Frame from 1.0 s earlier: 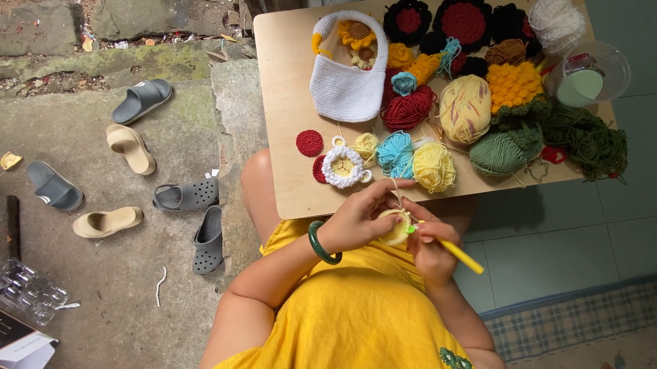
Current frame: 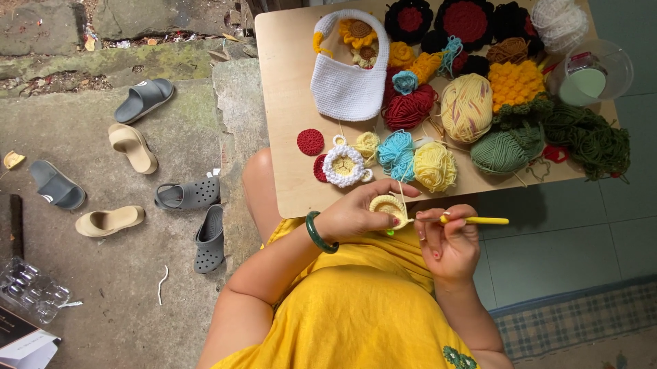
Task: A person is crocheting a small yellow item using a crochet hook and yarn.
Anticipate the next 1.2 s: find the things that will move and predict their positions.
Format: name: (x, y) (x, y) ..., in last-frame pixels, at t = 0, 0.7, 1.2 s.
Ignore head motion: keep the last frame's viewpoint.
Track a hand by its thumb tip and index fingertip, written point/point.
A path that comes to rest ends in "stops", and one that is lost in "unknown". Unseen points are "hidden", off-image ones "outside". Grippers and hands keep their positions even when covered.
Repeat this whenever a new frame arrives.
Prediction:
yellow crochet hook: (474, 220) (466, 227) (478, 235)
small pale yellow crochet piece: (388, 212) (390, 221) (392, 235)
right hand: (464, 221)/(449, 218) (447, 222)/(438, 219) (446, 239)/(434, 236)

